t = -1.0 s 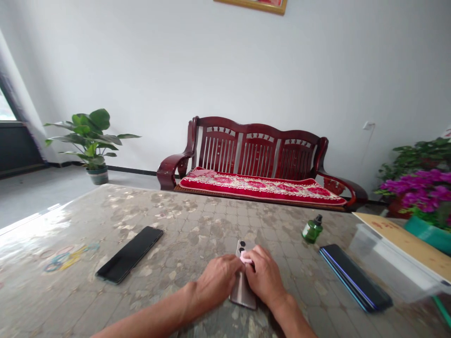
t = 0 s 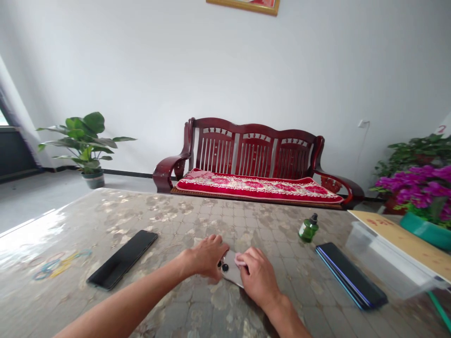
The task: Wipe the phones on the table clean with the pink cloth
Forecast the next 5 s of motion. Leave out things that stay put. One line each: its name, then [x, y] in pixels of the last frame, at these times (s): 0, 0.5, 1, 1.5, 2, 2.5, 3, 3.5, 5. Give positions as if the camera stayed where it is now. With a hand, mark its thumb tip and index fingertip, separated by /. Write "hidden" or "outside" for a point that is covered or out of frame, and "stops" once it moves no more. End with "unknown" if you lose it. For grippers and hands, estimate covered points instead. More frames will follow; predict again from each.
left hand: [217, 278]/[223, 258] [225, 282]/[225, 267] [224, 285]/[225, 264] stops
right hand: [245, 263]/[236, 265] [242, 264]/[233, 264] [249, 263]/[239, 261] [251, 266]/[241, 263] [251, 265]/[241, 262] [252, 264]/[242, 260] [251, 262]/[242, 259] [254, 263]/[244, 259] [243, 268]/[237, 269]

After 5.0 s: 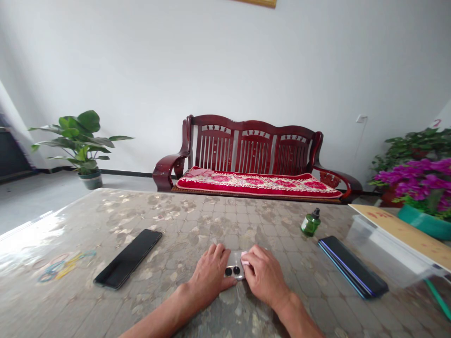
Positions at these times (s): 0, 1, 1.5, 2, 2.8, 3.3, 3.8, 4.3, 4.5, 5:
silver-backed phone: [240, 265] [241, 261] [241, 260] [241, 259] [242, 264] [241, 263] [242, 261] [243, 256] [235, 258] [236, 259]
pink cloth: [245, 258] [245, 270] [246, 271] [245, 269] [249, 259] [248, 260] [250, 248] [251, 246] [241, 254] [242, 254]
left hand: [232, 278]/[231, 258] [232, 278]/[230, 259] [232, 279]/[230, 258] [232, 279]/[231, 258] [232, 280]/[230, 258] [231, 282]/[227, 256] [231, 268]/[231, 248] [235, 262]/[235, 261] stops
right hand: [249, 263]/[243, 264] [249, 268]/[244, 273] [252, 272]/[245, 274] [251, 271]/[244, 272] [256, 264]/[247, 264] [255, 264]/[246, 262] [254, 252]/[247, 248] [257, 252]/[247, 247] [249, 261]/[237, 256] [250, 261]/[239, 255]

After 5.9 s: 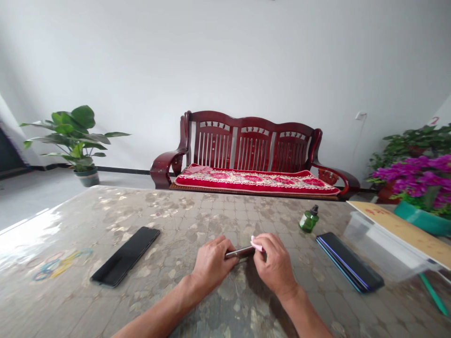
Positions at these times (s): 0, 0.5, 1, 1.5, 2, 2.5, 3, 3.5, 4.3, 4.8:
silver-backed phone: [244, 253] [235, 257] [246, 248] [247, 250] [246, 249] [245, 251] [240, 256] [239, 255] [255, 283] [340, 241]
pink cloth: [256, 244] [241, 253] [264, 238] [269, 235] [266, 240] [262, 248] [257, 258] [259, 255] stops
left hand: [230, 256]/[231, 258] [231, 258]/[232, 261] [230, 257]/[230, 258] [228, 256]/[229, 257] [230, 252]/[227, 255] [226, 252]/[228, 254] [227, 260]/[231, 261] [223, 254]/[226, 255] [236, 280]/[243, 279] [228, 256]/[234, 253]
right hand: [262, 249]/[253, 246] [250, 260]/[238, 253] [267, 242]/[260, 238] [269, 233]/[267, 232] [268, 236]/[268, 245] unknown

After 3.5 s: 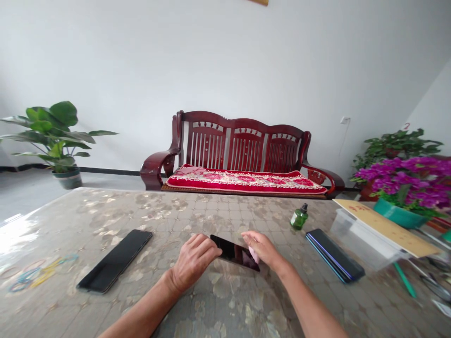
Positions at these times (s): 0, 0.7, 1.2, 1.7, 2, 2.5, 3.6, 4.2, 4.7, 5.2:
silver-backed phone: [234, 253] [249, 279] [327, 236] [325, 240] [324, 239] [337, 251] stops
pink cloth: [253, 253] [255, 250] [255, 250] [255, 250] [255, 250] [254, 251] [255, 250] [260, 241] [256, 254] [255, 257]
black phone: [116, 259] [116, 259] [116, 259] [116, 259] [116, 259] [116, 259] [124, 263] [198, 265] [240, 271] [241, 285]
left hand: [218, 253]/[221, 254] [231, 277]/[238, 276] [223, 255]/[228, 251] [224, 256]/[228, 258] [225, 257]/[228, 262] [220, 252]/[226, 248] [147, 246]/[131, 235] [203, 232]/[194, 241] [235, 236]/[232, 243] [240, 247]/[231, 255]
right hand: [243, 236]/[238, 237] [255, 321]/[244, 257] [323, 246]/[333, 228] [322, 249]/[332, 232] [323, 251]/[332, 233] [257, 251]/[259, 231] [257, 250]/[252, 244] [261, 242]/[258, 238] [251, 256]/[247, 237] [250, 257]/[247, 236]

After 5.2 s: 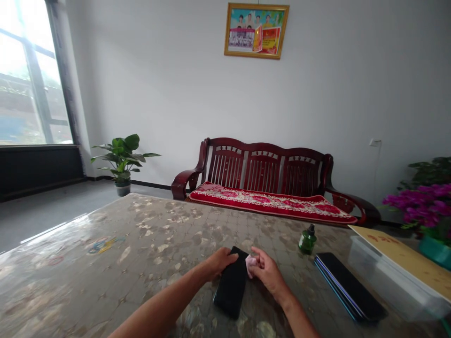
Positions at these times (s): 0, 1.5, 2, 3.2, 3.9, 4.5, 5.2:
pink cloth: [251, 265] [238, 266] [234, 271] [230, 266] [228, 255] [225, 255] [226, 266]
left hand: [241, 257]/[233, 264] [227, 327]/[237, 287] [234, 328]/[238, 292] [237, 321]/[235, 301] stops
right hand: [248, 267]/[249, 248] [250, 273]/[238, 268] [243, 276]/[235, 276] [240, 268]/[234, 273] [237, 259]/[232, 264] [235, 258]/[229, 263] [237, 267]/[231, 273]

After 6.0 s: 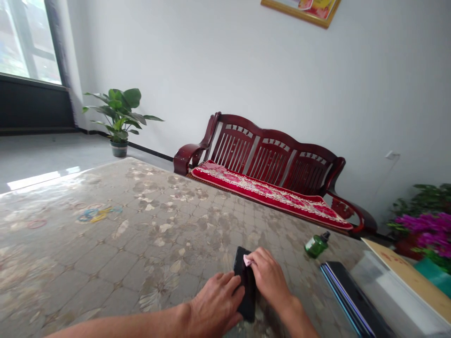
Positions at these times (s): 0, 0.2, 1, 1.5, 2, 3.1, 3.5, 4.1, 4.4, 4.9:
pink cloth: [247, 260] [247, 256] [243, 268] [243, 264] [243, 261] [241, 266] [240, 267] [241, 264] [243, 254] [243, 260]
left hand: [243, 319]/[243, 298] [243, 320]/[243, 298] [242, 319]/[243, 299] [239, 320]/[241, 295] [236, 322]/[240, 294] [238, 321]/[239, 300] [239, 318]/[239, 299] [241, 317]/[238, 302] [243, 311]/[237, 304] [235, 262]/[232, 270]
right hand: [254, 261]/[247, 267] [254, 258]/[247, 264] [250, 270]/[244, 274] [250, 267]/[242, 268] [251, 263]/[242, 264] [247, 264]/[240, 268] [248, 266]/[240, 269] [248, 264]/[240, 265] [250, 257]/[242, 259] [248, 259]/[242, 265]

